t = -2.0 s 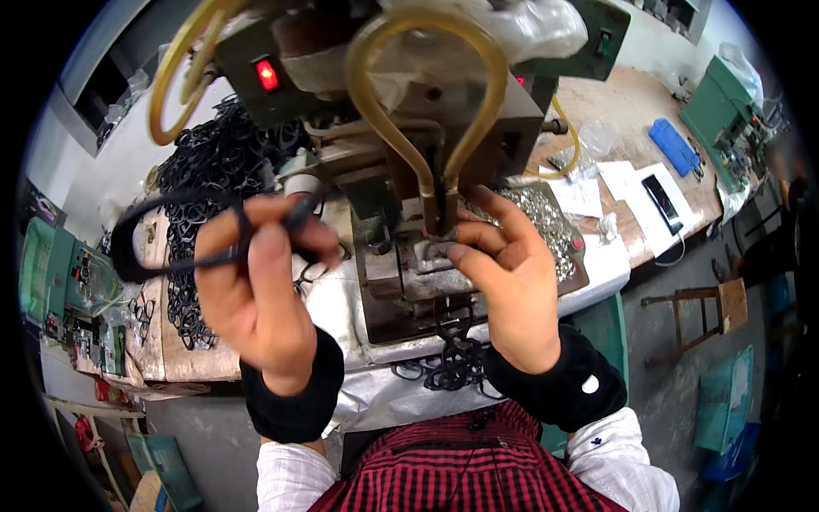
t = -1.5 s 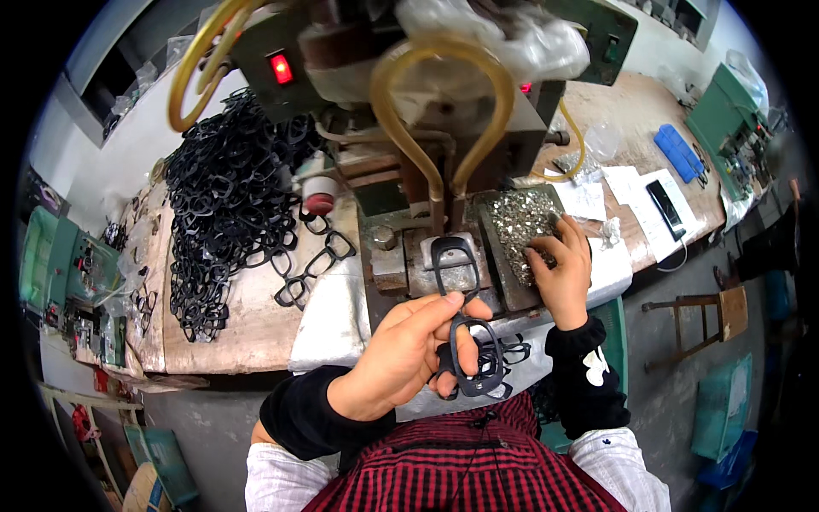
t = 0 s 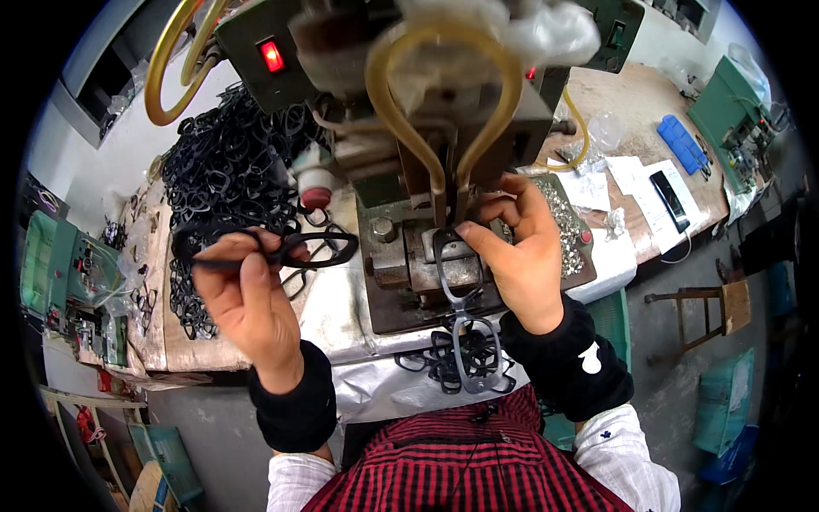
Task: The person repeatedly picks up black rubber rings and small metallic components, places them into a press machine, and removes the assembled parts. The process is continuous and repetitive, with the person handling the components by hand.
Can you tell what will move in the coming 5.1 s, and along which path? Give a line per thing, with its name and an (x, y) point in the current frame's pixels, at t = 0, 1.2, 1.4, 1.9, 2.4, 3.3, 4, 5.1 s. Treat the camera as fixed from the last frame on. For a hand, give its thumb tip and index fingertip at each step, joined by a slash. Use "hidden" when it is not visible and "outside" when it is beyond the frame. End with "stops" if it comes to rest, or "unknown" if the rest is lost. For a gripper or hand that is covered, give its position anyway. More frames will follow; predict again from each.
black eyeglass frame: (265, 247) (465, 313) (465, 313) (465, 313) (465, 313) hidden hidden hidden
black eyeglass frame: (312, 264) (312, 264) (312, 264) (267, 264) (231, 275) (468, 309) (464, 311) hidden
black eyeglass frame: hidden hidden hidden (322, 234) (322, 234) (322, 234) (313, 230) (467, 312)
left hand: (254, 258)/(249, 248) (299, 325)/(296, 313) (270, 268)/(274, 257) (273, 267)/(262, 249) (254, 249)/(238, 222) (447, 300)/(480, 321) (312, 230)/(311, 224) (445, 326)/(454, 321)
right hand: (466, 228)/(484, 184) (546, 233)/(549, 226) (539, 226)/(540, 217) (548, 258)/(548, 248) (457, 229)/(473, 187) (553, 235)/(554, 229) (557, 245)/(558, 236) (530, 243)/(533, 224)

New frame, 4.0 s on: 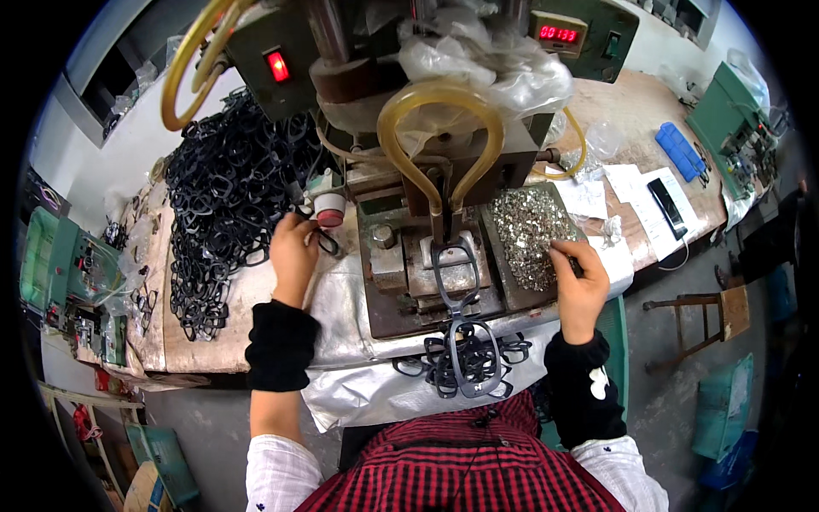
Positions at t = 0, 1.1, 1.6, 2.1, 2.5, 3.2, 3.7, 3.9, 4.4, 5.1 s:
black eyeglass frame: (316, 233) (467, 316) (451, 298) (464, 316) (464, 316) hidden hidden hidden hidden hidden
black eyeglass frame: hidden hidden hidden hidden (293, 237) (351, 301) (284, 157) (260, 220) (278, 205) (454, 336)
left hand: (315, 233)/(315, 227) (445, 329)/(454, 324) (455, 334)/(457, 328) (260, 231)/(264, 218) (278, 239)/(278, 230) (339, 303)/(336, 276) (308, 179)/(307, 143) (305, 229)/(303, 198) (282, 214)/(282, 187) (436, 309)/(465, 324)
right hand: (556, 253)/(556, 244) (530, 250)/(533, 232) (519, 246)/(521, 229) (538, 231)/(539, 222) (501, 245)/(508, 218) (450, 255)/(469, 198) (536, 246)/(539, 236) (565, 238)/(563, 230) (457, 239)/(475, 202) (524, 256)/(527, 230)

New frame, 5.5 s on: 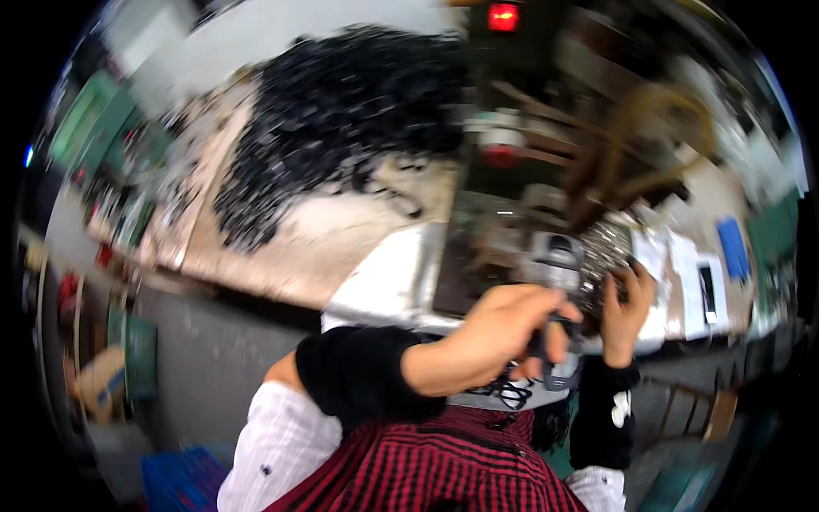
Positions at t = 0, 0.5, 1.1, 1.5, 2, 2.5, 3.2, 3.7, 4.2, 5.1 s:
black eyeglass frame: (388, 195) (388, 195) (388, 195) (388, 195) (394, 189) (480, 145) (556, 314) (558, 318) (558, 318) hidden
left hand: (556, 287)/(569, 318) (435, 250)/(437, 242) (431, 279)/(430, 287) (526, 372)/(538, 379) (394, 186)/(390, 181) (451, 146)/(447, 125) (547, 324)/(554, 327) (429, 288)/(438, 276) (340, 172)/(337, 164) (519, 272)/(533, 264)
right hand: (609, 280)/(617, 275) (626, 272)/(629, 266) (627, 284)/(630, 277) (637, 281)/(640, 273) (610, 271)/(610, 260) (562, 244)/(583, 215) (599, 288)/(607, 279) (642, 294)/(644, 287) (622, 284)/(625, 277) (579, 274)/(594, 230)

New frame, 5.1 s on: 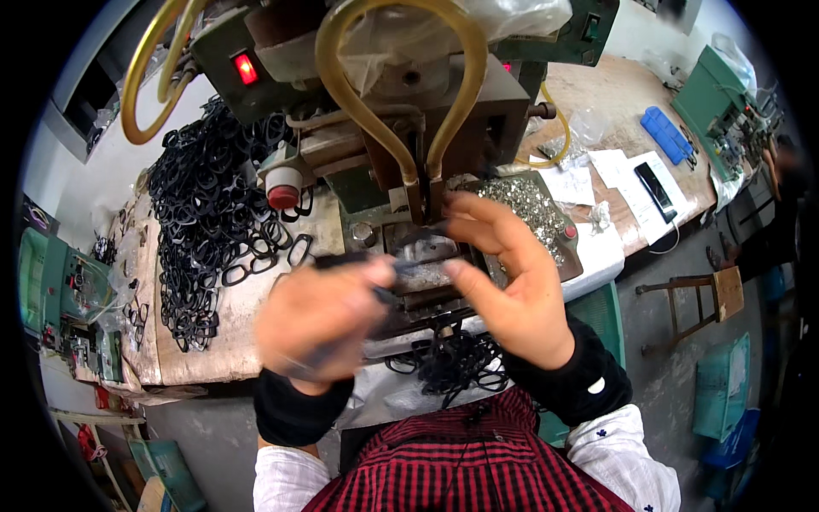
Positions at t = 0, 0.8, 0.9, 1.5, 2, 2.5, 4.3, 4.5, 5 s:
black eyeglass frame: (374, 284) (457, 314) (457, 314) (457, 314) (457, 314) hidden hidden hidden hidden
black eyeglass frame: (297, 253) (297, 253) (297, 253) (292, 265) (255, 262) (451, 322) (454, 312) (454, 312) hidden
black eyeglass frame: (251, 268) (251, 268) (251, 268) (251, 268) (251, 268) (251, 268) (244, 259) (253, 196) (452, 310)
left hand: (360, 303)/(359, 294) (363, 336)/(372, 329) (260, 313)/(256, 303) (290, 272)/(287, 261) (252, 262)/(239, 249) (434, 327)/(437, 327) (239, 259)/(226, 246) (252, 219)/(229, 205) (438, 318)/(447, 323)
right hand: (460, 259)/(458, 206) (521, 224)/(525, 212) (531, 219)/(534, 211) (552, 255)/(552, 244) (446, 229)/(472, 166) (514, 238)/(516, 221) (441, 229)/(467, 172) (442, 243)/(462, 181) (524, 239)/(529, 227)

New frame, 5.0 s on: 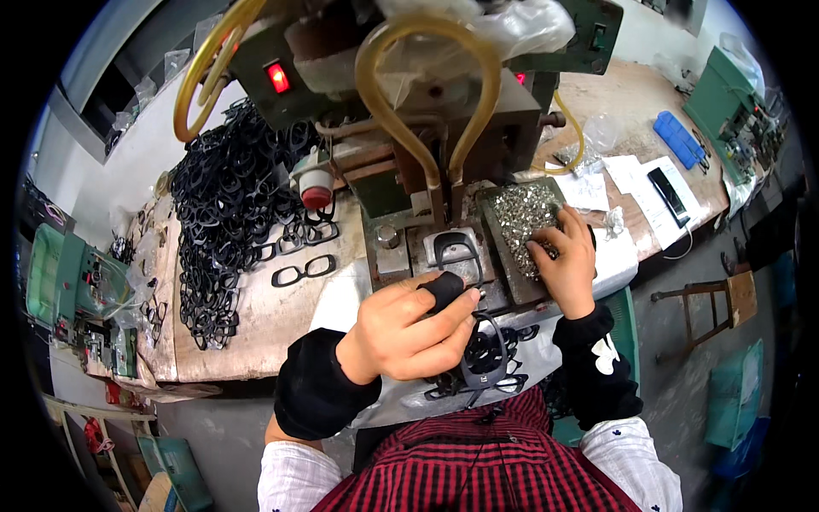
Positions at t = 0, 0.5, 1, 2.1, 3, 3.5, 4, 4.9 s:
black eyeglass frame: (303, 270) (303, 270) (304, 263) (472, 314) (470, 315) (470, 315) (470, 315) hidden
black eyeglass frame: hidden hidden hidden hidden hidden (299, 252) (248, 242) (338, 216)
left hand: (456, 317)/(465, 320) (308, 328)/(302, 314) (303, 280)/(301, 272) (452, 332)/(460, 325) (293, 241)/(293, 233) (298, 255)/(296, 248) (282, 237)/(269, 215) (306, 209)/(308, 169)
right hand: (538, 245)/(542, 235) (549, 233)/(550, 227) (568, 257)/(569, 247) (530, 245)/(531, 227) (539, 221)/(540, 213) (544, 247)/(545, 238) (455, 236)/(470, 191) (550, 228)/(549, 223)

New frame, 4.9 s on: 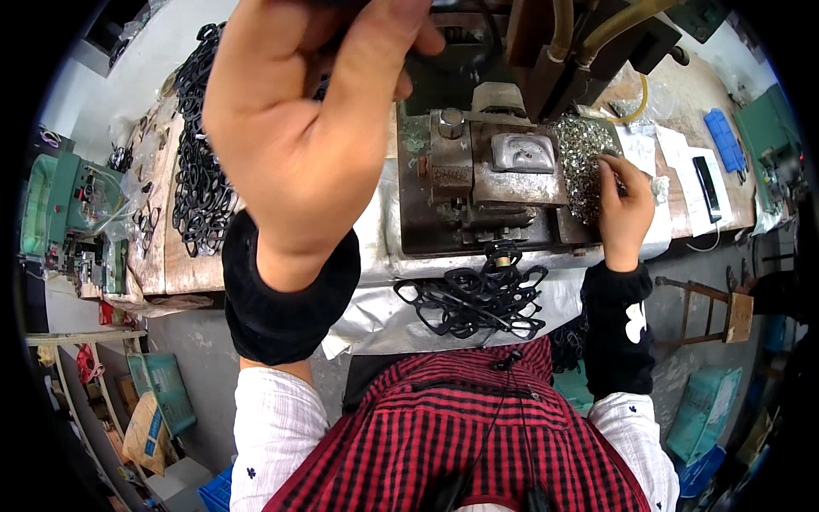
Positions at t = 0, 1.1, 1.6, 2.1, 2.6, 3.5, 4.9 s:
black eyeglass frame: (429, 38) (332, 3) (540, 261) (543, 232) (542, 232) (542, 232) hidden
black eyeglass frame: hidden hidden (330, 136) (330, 136) (330, 136) (330, 136) (523, 241)
left hand: (369, 26)/outside (366, 27)/(352, 8) (515, 227)/(543, 259) (522, 199)/(550, 238) (394, 294)/(384, 289) (427, 314)/(431, 301) (496, 266)/(505, 263)
right hand: (610, 170)/(610, 164) (531, 146)/(563, 102) (595, 182)/(600, 160) (614, 166)/(615, 157) (600, 170)/(601, 158) (545, 144)/(564, 108) (603, 192)/(613, 188)

